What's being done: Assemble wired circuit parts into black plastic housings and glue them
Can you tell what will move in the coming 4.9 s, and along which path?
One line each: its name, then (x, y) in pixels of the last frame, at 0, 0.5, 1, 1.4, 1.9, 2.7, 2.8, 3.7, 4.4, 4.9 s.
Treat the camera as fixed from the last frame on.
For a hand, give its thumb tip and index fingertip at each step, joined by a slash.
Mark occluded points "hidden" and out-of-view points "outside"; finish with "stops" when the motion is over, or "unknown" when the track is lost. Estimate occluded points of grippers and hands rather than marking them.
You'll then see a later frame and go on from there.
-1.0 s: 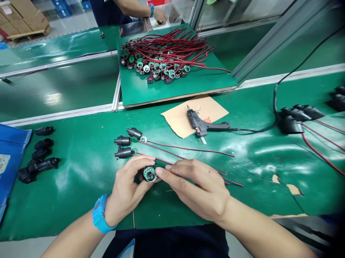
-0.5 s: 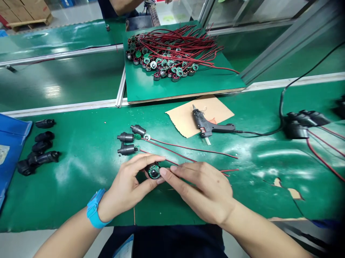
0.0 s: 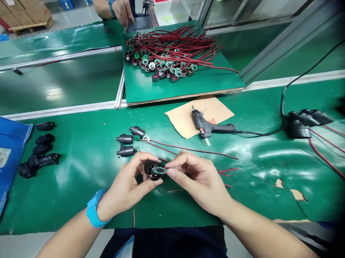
black plastic housing: (150, 169) (148, 163) (147, 162) (147, 164) (144, 161) (144, 163) (150, 156) hidden (150, 158) (150, 158)
copper coil with green circuit board and red wires: (156, 170) (160, 162) (160, 161) (160, 163) (169, 163) (166, 164) (165, 165) (164, 160) (116, 142) (110, 131)
left hand: (160, 180)/(160, 161) (154, 171)/(154, 157) (154, 173)/(154, 158) (154, 176)/(154, 162) (152, 170)/(151, 158) (152, 174)/(151, 165) (150, 171)/(151, 167) (156, 173)/(153, 156) (103, 155)/(111, 144) (95, 138)/(105, 133)
right hand: (167, 169)/(167, 170) (175, 161)/(176, 167) (170, 161)/(171, 165) (171, 161)/(176, 169) (184, 161)/(183, 168) stops

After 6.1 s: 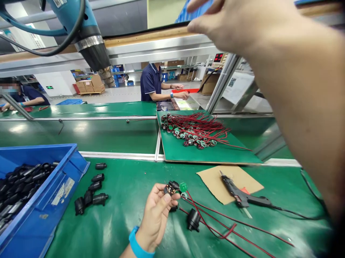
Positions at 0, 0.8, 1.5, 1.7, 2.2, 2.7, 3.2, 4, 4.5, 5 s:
copper coil with green circuit board and red wires: (176, 188) (188, 219) (187, 221) (187, 222) (184, 220) (187, 221) (183, 217) (185, 214) (195, 216) (215, 205)
left hand: (169, 192)/(165, 188) (181, 213)/(191, 217) (179, 214)/(192, 213) (179, 214)/(192, 214) (176, 211)/(190, 215) (177, 213)/(191, 217) (174, 211)/(184, 211) (181, 212)/(187, 204) (190, 223)/(183, 211) (210, 243)/(193, 217)
right hand: (186, 27)/(191, 34) (195, 199)/(191, 198) (196, 199)/(194, 203) (196, 199)/(194, 203) (195, 206)/(191, 207) (191, 209)/(188, 207) (191, 214)/(186, 210) (194, 210)/(183, 206) (210, 227)/(208, 228) (226, 214)/(223, 212)

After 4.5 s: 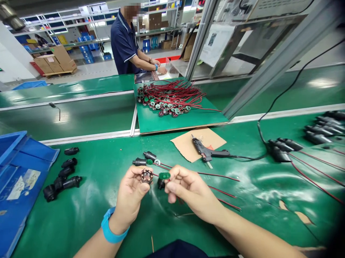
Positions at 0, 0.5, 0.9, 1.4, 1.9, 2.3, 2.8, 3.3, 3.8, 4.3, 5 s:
black plastic housing: (161, 184) (165, 180) (165, 180) (164, 179) (167, 180) (168, 182) (169, 187) (166, 180) (162, 178) (161, 178) (158, 180)
copper coil with green circuit board and red wires: (154, 176) (178, 162) (181, 166) (175, 174) (170, 178) (173, 177) (177, 181) (170, 177) (165, 177) (163, 177) (159, 180)
left hand: (148, 184)/(145, 174) (173, 193)/(162, 177) (164, 187)/(163, 176) (171, 190)/(163, 177) (165, 188)/(164, 175) (166, 188)/(168, 180) (168, 195)/(173, 185) (169, 193)/(170, 174) (166, 187)/(167, 173) (165, 183)/(167, 173) (163, 183)/(167, 172)
right hand: (165, 182)/(167, 183) (185, 168)/(184, 167) (189, 166)/(189, 166) (183, 171)/(184, 174) (179, 178)/(175, 171) (176, 183)/(171, 170) (173, 194)/(172, 176) (178, 179)/(173, 180) (181, 185)/(170, 180) (176, 186)/(168, 181) (168, 188)/(166, 180)

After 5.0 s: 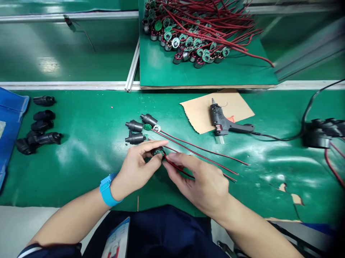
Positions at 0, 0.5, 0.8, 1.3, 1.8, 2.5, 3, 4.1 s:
black plastic housing: (157, 153) (157, 154) (161, 154) (158, 154) (227, 160) (323, 148) stops
copper coil with green circuit board and red wires: (159, 153) (159, 154) (163, 154) (160, 154) (234, 166) (335, 150) stops
black housing with wired circuit board: (135, 138) (135, 138) (135, 138) (135, 138) (135, 138) (147, 144) (154, 165) (142, 153)
black hot glue gun: (220, 120) (220, 120) (220, 120) (220, 120) (220, 120) (220, 120) (220, 120) (229, 157)
left hand: (162, 154)/(170, 142) (163, 155)/(171, 145) (159, 153)/(170, 142) (164, 155)/(170, 145) (160, 161)/(158, 130) (151, 150)/(151, 138) (167, 169)/(166, 155) (155, 151)/(153, 141)
right hand: (168, 161)/(168, 155) (169, 162)/(169, 158) (177, 160)/(177, 162) (175, 162)/(174, 165) (241, 177)/(238, 161) (178, 156)/(177, 144) (179, 165)/(178, 170) (223, 174)/(220, 171)

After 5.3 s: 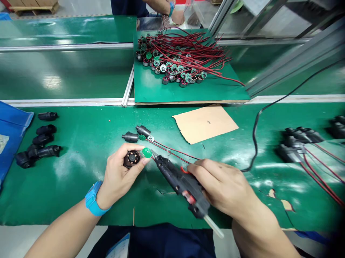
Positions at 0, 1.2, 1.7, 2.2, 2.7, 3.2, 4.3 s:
black housing with wired circuit board: (132, 158) (139, 172) (148, 165) (149, 162) (150, 162) (145, 160) (276, 161)
black hot glue gun: (181, 183) (207, 127) stops
left hand: (146, 158)/(143, 149) (153, 172)/(152, 161) (155, 171)/(158, 152) (156, 167)/(159, 153) (154, 165)/(160, 154) (149, 160)/(153, 154) (138, 144)/(138, 128)
right hand: (189, 184)/(187, 173) (209, 127)/(202, 140) (166, 159)/(165, 158) (168, 173)/(158, 163) (165, 172)/(156, 163) (161, 176)/(154, 169) (283, 167)/(294, 165)

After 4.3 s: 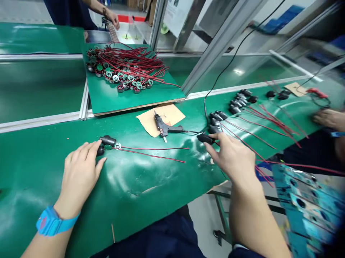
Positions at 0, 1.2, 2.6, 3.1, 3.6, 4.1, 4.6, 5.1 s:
black housing with wired circuit board: (205, 138) (202, 131) stops
black housing with wired circuit board: (99, 150) (97, 168) (97, 173) (109, 175) (116, 169) (115, 168) (114, 168) (119, 174)
black hot glue gun: (162, 125) (149, 156) (158, 125) stops
left hand: (104, 155)/(102, 139) (112, 165)/(106, 158) (114, 168)/(105, 160) (121, 174)/(121, 163) (124, 174)/(126, 157) (123, 175)/(123, 152) (120, 168)/(122, 152) (125, 179)/(120, 154)
right hand: (209, 141)/(213, 138) (149, 166)/(158, 166) (162, 131)/(157, 122) (127, 164)/(127, 163) (136, 166)/(125, 166) (130, 174)/(121, 170) (129, 170)/(118, 165) (136, 181)/(124, 169)

